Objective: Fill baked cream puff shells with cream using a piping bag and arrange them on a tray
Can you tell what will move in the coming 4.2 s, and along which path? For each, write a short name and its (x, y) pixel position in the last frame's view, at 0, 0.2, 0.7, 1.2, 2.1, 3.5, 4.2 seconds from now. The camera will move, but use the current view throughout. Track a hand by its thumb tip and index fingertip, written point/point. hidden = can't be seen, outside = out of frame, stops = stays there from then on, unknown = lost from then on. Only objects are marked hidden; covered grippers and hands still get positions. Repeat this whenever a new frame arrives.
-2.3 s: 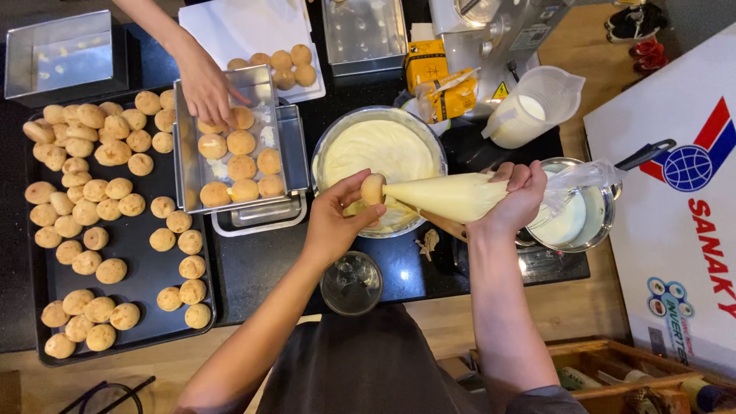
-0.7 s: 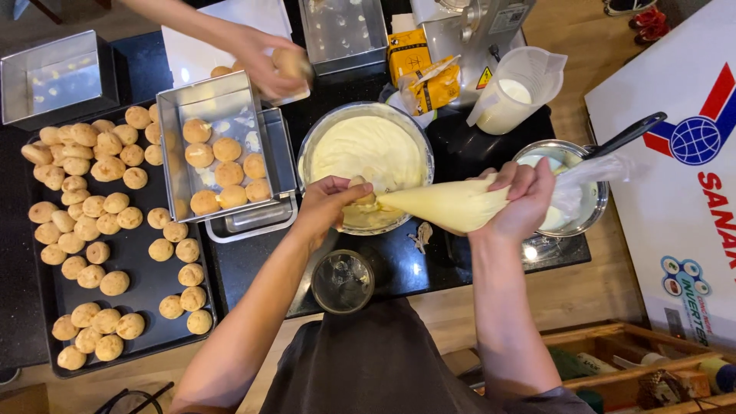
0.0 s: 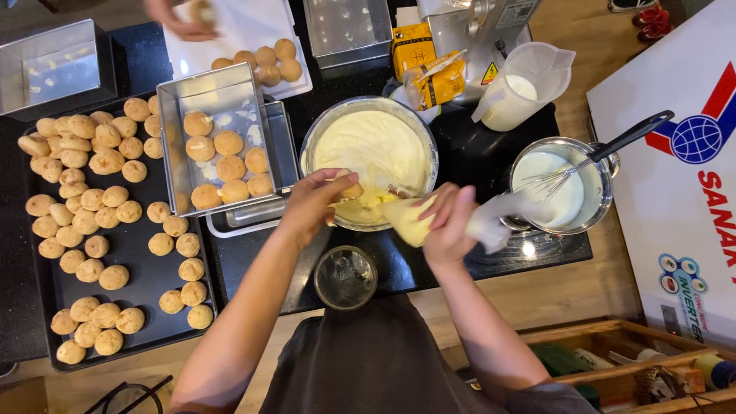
cream-filled piping bag: (423, 219) (412, 235) (443, 207) (461, 206) (458, 202) (442, 203) (446, 209)
golden cream puff: (348, 186) (332, 187) (348, 193) (390, 226) (200, 174) stops
left hand: (353, 178)/(350, 175) (328, 174)/(330, 176) (361, 208)/(349, 177) (388, 245)/(395, 227) (202, 156)/(186, 146) (194, 245)/(224, 200) (298, 239)/(305, 181)
right hand: (470, 192)/(442, 227) (438, 210)/(424, 243) (519, 177)/(482, 214) (554, 183)/(515, 215) (556, 178)/(514, 211) (534, 166)/(499, 204) (537, 172)/(501, 210)

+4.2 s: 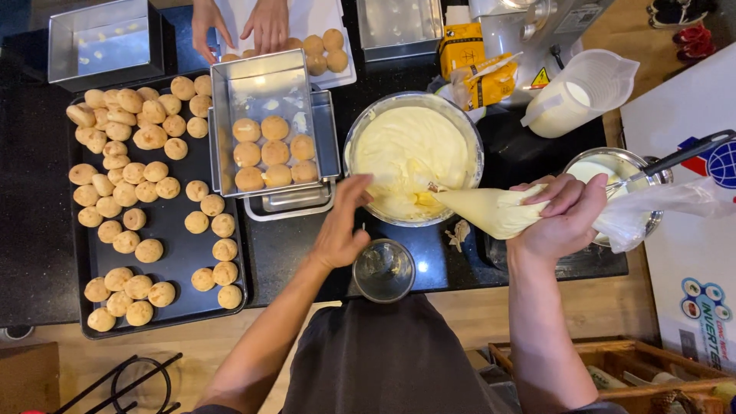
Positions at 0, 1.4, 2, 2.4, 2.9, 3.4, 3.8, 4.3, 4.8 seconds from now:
cream-filled piping bag: (504, 210) (525, 185) (480, 197) (491, 194) (483, 192) (484, 194) (488, 196) (487, 180) (483, 173)
golden cream puff: (197, 222) hidden (360, 184) (388, 182) (387, 187) (393, 190) (394, 189) (402, 167) (402, 167)
left hand: (354, 227)/(359, 171) (198, 223)/(193, 225) (346, 192)/(356, 179) (379, 187)/(387, 176) (377, 192)/(382, 181) (381, 196)/(385, 184) (381, 193)/(387, 181) (399, 174)/(399, 152) (406, 180)/(406, 158)
right hand: (609, 180)/(564, 215) (606, 167)/(583, 191) (570, 156)/(540, 193) (609, 158)/(561, 198) (592, 134)/(550, 184) (582, 134)/(554, 184) (587, 137)/(556, 186) (584, 145)/(549, 175) (566, 125)/(540, 160)

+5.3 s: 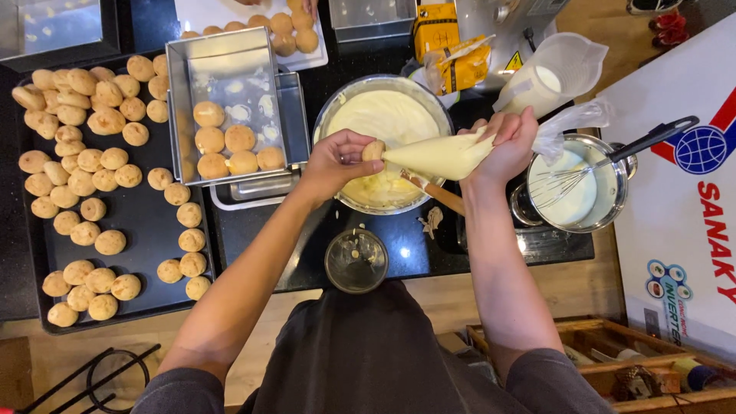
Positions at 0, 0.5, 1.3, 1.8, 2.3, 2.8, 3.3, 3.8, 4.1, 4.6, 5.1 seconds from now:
cream-filled piping bag: (451, 156) (454, 161) (470, 169) (450, 191) (454, 205) (471, 190) (476, 165) (442, 174) (429, 187) (437, 187) (439, 183)
golden cream puff: (374, 154) (376, 159) (372, 153) (362, 153) (248, 112) (202, 113) stops
golden cream puff: (191, 239) (191, 239) (191, 239) (191, 239) (191, 239) (191, 239) (190, 240) (290, 198) (330, 188) (342, 181) (346, 177)
left hand: (379, 166)/(374, 145) (382, 171)/(384, 145) (377, 154)/(374, 140) (363, 148)/(364, 138) (263, 116)/(242, 99) (123, 141)/(117, 144) (191, 239)/(188, 237) (277, 202)/(284, 193) (318, 189)/(328, 171) (339, 201)/(337, 168) (345, 195)/(344, 166)
right hand: (532, 109)/(506, 143) (534, 112)/(510, 149) (557, 134)/(527, 164) (522, 157)/(491, 195) (531, 176)/(494, 213) (565, 164)/(527, 194) (562, 139)/(540, 165) (523, 132)/(495, 159) (519, 139)/(491, 177) (535, 125)/(504, 172) (526, 114)/(503, 161)

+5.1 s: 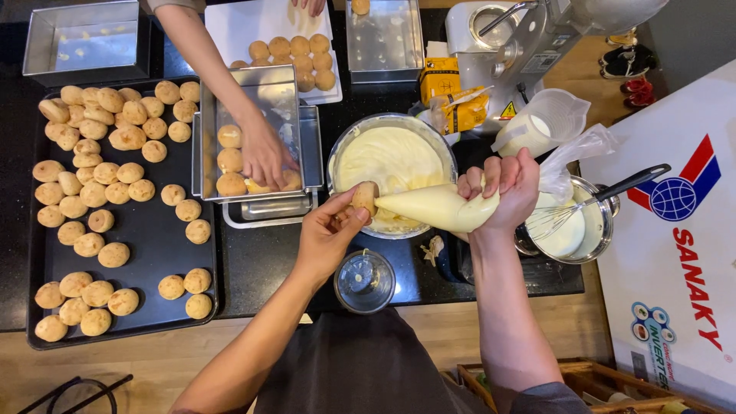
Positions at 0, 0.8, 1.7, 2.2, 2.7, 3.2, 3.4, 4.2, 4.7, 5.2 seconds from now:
cream-filled piping bag: (451, 207) (454, 206) (473, 215) (490, 221) (491, 226) (485, 219) (485, 217) (480, 219) (480, 212) (365, 148)
golden cream puff: (365, 198) (373, 193) (390, 197) (392, 208) (399, 229) (257, 144) (259, 146) (247, 99) hidden hidden
left hand: (364, 214)/(364, 188) (372, 207)/(370, 181) (396, 214)/(390, 184) (394, 221)/(398, 175) (392, 247)/(408, 202) (263, 159)/(256, 109) (258, 162)/(254, 115) (320, 232)/(349, 196) (308, 253)/(284, 197) (405, 145)/(398, 88)
right hand: (529, 150)/(509, 190) (530, 152)/(510, 189) (547, 179)/(524, 206) (578, 196)/(549, 221) (580, 200)/(551, 227) (572, 190)/(544, 217) (572, 189)/(544, 216) (567, 186)/(540, 214) (569, 175)/(542, 205) (362, 171)/(365, 160)

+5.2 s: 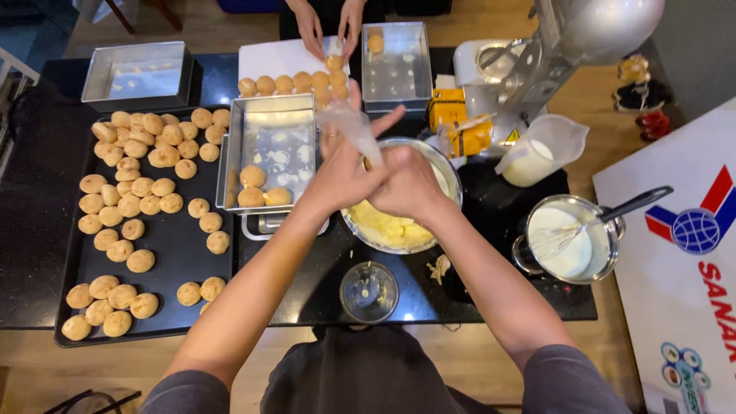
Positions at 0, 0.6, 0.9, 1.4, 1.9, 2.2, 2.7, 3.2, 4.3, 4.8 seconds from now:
cream-filled piping bag: (370, 161) (393, 166) (407, 161) (432, 186) (459, 198) (463, 204) (468, 205) (463, 201) (465, 195) (460, 192)
golden cream puff: (189, 293) (189, 293) (189, 293) (189, 293) (187, 294) (194, 293) (275, 227) (387, 202) stops
left hand: (405, 157)/(400, 109) (398, 104)/(416, 65) (403, 113)/(439, 111) (432, 175)/(396, 119) (192, 288)/(178, 285) (195, 289)/(188, 291) (269, 229)/(268, 222) (373, 198)/(384, 186) (385, 211)/(386, 192) (385, 206)/(387, 190)
right hand: (367, 182)/(370, 172) (398, 152)/(392, 148) (399, 166)/(404, 152) (441, 158)/(424, 177) (507, 169)/(482, 177) (524, 174)/(501, 166) (536, 187)/(503, 182) (544, 177)/(503, 177) (541, 166)/(508, 192) (529, 159)/(502, 186)

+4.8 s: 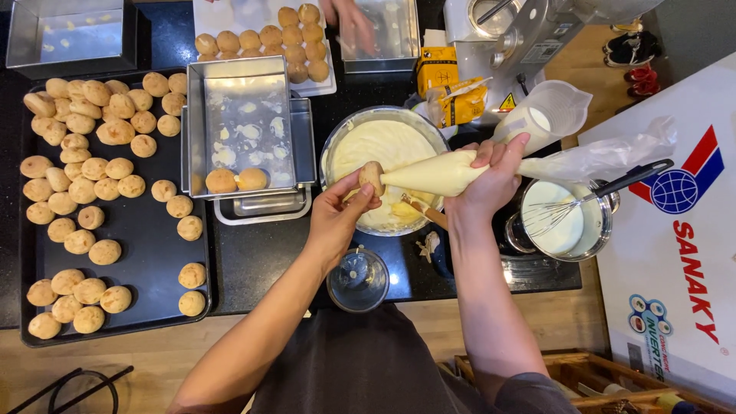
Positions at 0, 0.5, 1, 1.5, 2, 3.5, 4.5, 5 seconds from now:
cream-filled piping bag: (451, 173) (451, 175) (453, 177) (470, 184) (498, 197) (493, 201) (477, 192) (445, 195)
golden cream puff: (371, 178) (372, 180) (377, 184) (389, 185) (397, 228) (283, 176) stops
golden cream puff: (190, 228) (190, 228) (190, 228) (190, 228) (190, 228) (190, 228) (215, 228) (359, 196)
left hand: (369, 189)/(370, 169) (370, 189)/(372, 171) (375, 186)/(380, 188) (395, 194)/(392, 186) (397, 247)/(404, 219) (182, 148)/(189, 165) (213, 231)/(209, 229) (346, 202)/(352, 188)
right hand: (528, 136)/(498, 166) (526, 136)/(501, 165) (531, 143)/(504, 174) (547, 153)/(520, 187) (583, 173)/(550, 203) (572, 177)/(548, 198) (545, 169)/(521, 194) (534, 165)/(497, 199)

